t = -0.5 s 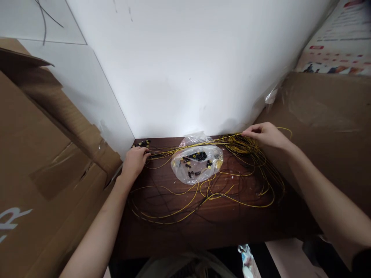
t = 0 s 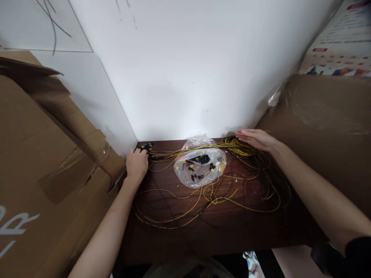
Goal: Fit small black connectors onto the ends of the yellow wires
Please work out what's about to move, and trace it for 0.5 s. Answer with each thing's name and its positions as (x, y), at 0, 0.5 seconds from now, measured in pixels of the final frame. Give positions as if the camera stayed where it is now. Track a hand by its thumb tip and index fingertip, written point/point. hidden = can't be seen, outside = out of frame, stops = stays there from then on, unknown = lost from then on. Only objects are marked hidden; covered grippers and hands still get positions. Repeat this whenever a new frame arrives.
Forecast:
right hand: (241, 132)/(237, 134) (246, 138)/(252, 146)

